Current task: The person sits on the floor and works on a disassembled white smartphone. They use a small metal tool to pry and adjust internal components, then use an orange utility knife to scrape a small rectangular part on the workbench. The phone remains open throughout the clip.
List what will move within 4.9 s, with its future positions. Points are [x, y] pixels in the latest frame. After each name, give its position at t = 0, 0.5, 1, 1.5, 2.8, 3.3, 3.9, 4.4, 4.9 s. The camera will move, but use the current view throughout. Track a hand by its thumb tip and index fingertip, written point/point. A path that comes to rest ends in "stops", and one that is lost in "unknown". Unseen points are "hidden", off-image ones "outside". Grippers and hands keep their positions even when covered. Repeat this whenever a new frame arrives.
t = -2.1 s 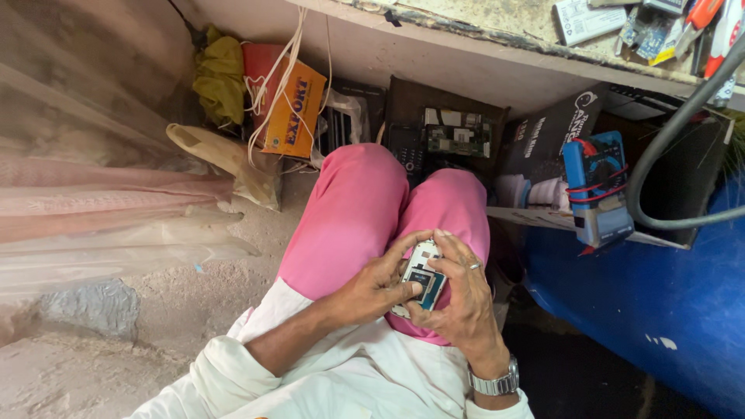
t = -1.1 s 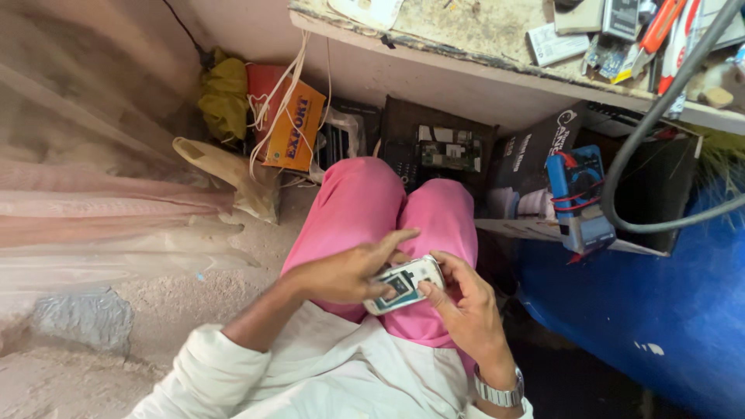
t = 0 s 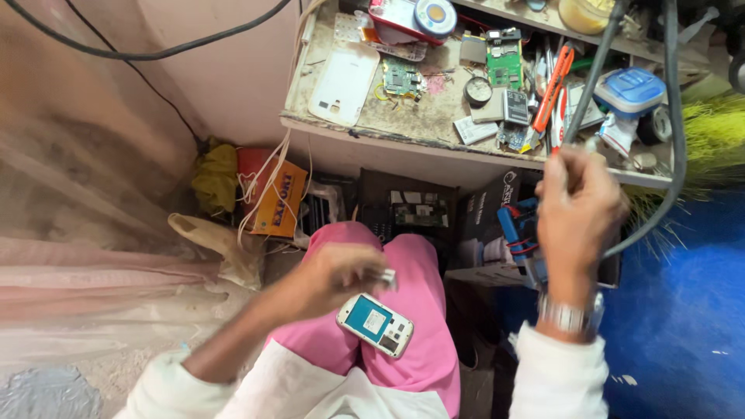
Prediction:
small rectangular phone battery: [385, 278] [404, 138] [406, 135] [410, 140] [408, 137] stops
orange utility knife: [552, 90] [540, 77] [533, 88] [487, 184] [483, 216] [469, 218] [467, 223] [493, 200] [465, 175]
left hand: [380, 289]/[390, 270] [408, 139]/[416, 120] [409, 149]/[411, 114] [383, 148]/[414, 126] [394, 146]/[411, 127] [391, 149]/[410, 127] [394, 150]/[410, 128] [402, 152]/[410, 126] [406, 152]/[409, 124]
right hand: [546, 164]/[551, 159] [540, 119]/[556, 103] [524, 124]/[523, 109] [453, 157]/[452, 139] [492, 228]/[496, 176] [473, 236]/[471, 192] [475, 231]/[466, 208] [498, 228]/[479, 191] [455, 173]/[451, 153]

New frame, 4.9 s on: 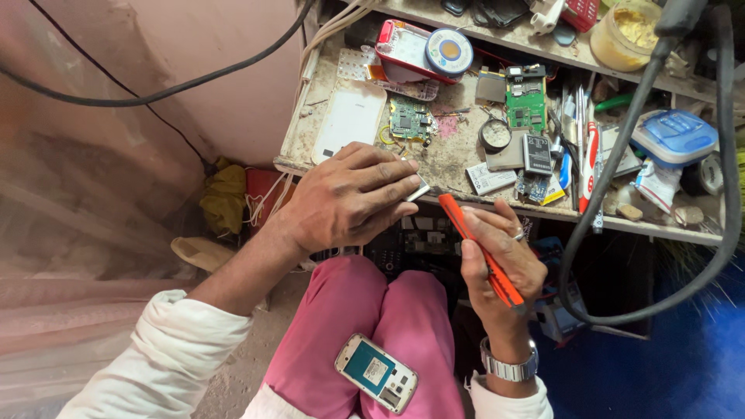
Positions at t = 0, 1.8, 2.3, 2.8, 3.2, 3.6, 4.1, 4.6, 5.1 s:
orange utility knife: [481, 251] [477, 252] [463, 260] [457, 264] [459, 265] [461, 262] [464, 258] stops
right hand: [470, 234]/[466, 212] [469, 237]/[463, 216] [452, 242]/[448, 224] [447, 248]/[444, 227] [448, 249]/[447, 226] [456, 254]/[456, 227] [457, 247]/[451, 224] stops

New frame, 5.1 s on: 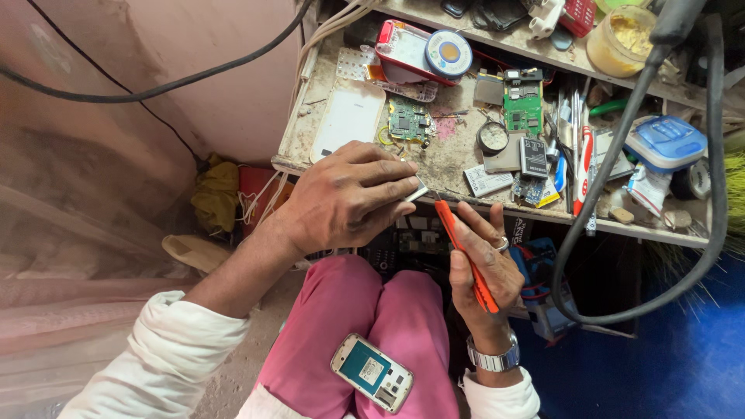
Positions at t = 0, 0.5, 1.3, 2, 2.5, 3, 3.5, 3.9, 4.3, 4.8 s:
orange utility knife: [466, 256] [463, 255] [462, 260] [453, 266] [466, 259] [444, 261] [439, 256] [478, 262] [476, 255] [467, 258]
right hand: [461, 245]/[454, 220] [458, 246]/[451, 223] [452, 243]/[446, 224] [444, 250]/[436, 227] [454, 244]/[446, 223] [435, 248]/[434, 228] [428, 246]/[430, 228] [472, 254]/[469, 223] [476, 243]/[465, 214] [472, 248]/[462, 220]

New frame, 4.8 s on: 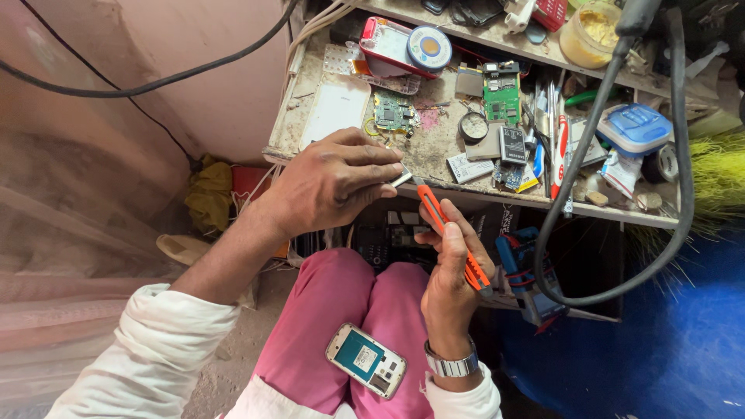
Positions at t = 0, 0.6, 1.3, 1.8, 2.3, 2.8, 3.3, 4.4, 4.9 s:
small rectangular phone battery: [400, 178] [400, 178] [399, 179] [399, 180] [399, 179] [398, 177] [400, 177] [389, 169] [389, 166]
orange utility knife: [452, 237] [440, 242] [416, 245] [408, 244] [396, 240] [393, 236] [410, 236] [476, 211] [519, 220]
left hand: [392, 195]/[403, 170] [392, 194]/[402, 170] [390, 198]/[401, 171] [390, 197]/[400, 170] [392, 198]/[401, 170] [390, 199]/[399, 170] [389, 198]/[398, 168] [375, 169]/[390, 154] [378, 166]/[387, 153]
right hand: [455, 227]/[446, 202] [439, 232]/[438, 205] [415, 233]/[419, 207] [408, 226]/[413, 206] [397, 220]/[406, 201] [396, 216]/[405, 199] [408, 215]/[419, 196] [455, 211]/[456, 187] [495, 224]/[493, 183]

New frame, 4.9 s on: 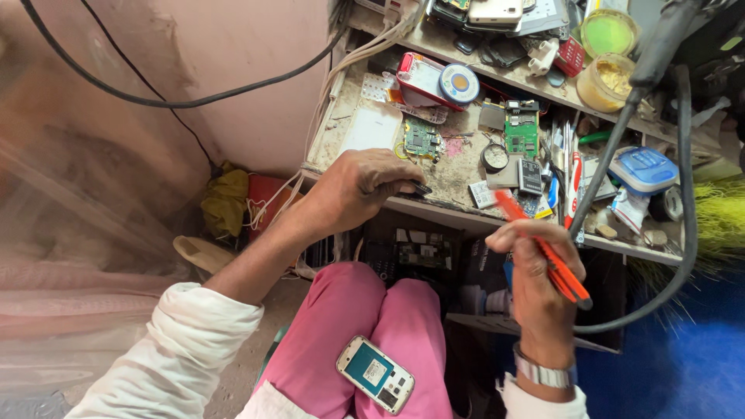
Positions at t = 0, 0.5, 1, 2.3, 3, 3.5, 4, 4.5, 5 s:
orange utility knife: [540, 247] [481, 234] [461, 211] hidden [464, 203] stops
right hand: [518, 249]/[517, 211] [482, 252]/[482, 217] [467, 219]/[455, 190] [466, 209]/[446, 182] [471, 213]/[444, 183] [471, 219]/[444, 182] stops

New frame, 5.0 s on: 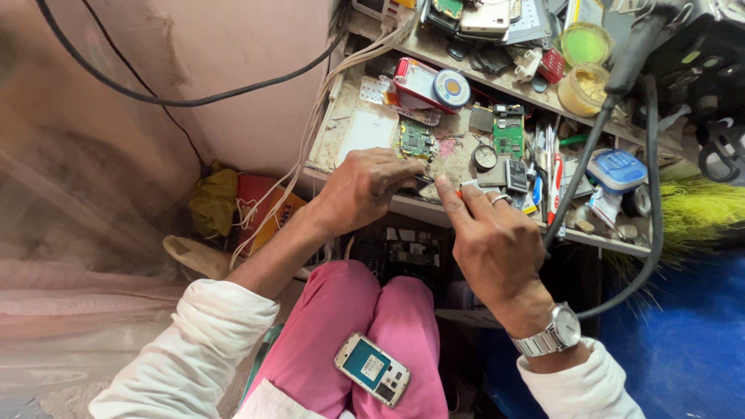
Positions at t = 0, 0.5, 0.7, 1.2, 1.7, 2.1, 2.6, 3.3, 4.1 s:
orange utility knife: [460, 196] [456, 200] [460, 200] [473, 197] [472, 215] [459, 206] [450, 196] stops
right hand: [467, 216]/[442, 177] [456, 216]/[439, 181] [462, 208]/[441, 178] [473, 211]/[476, 171] [472, 243]/[470, 195] [475, 236]/[460, 195] [479, 227]/[454, 189] [479, 225]/[452, 187] [491, 238]/[453, 187]

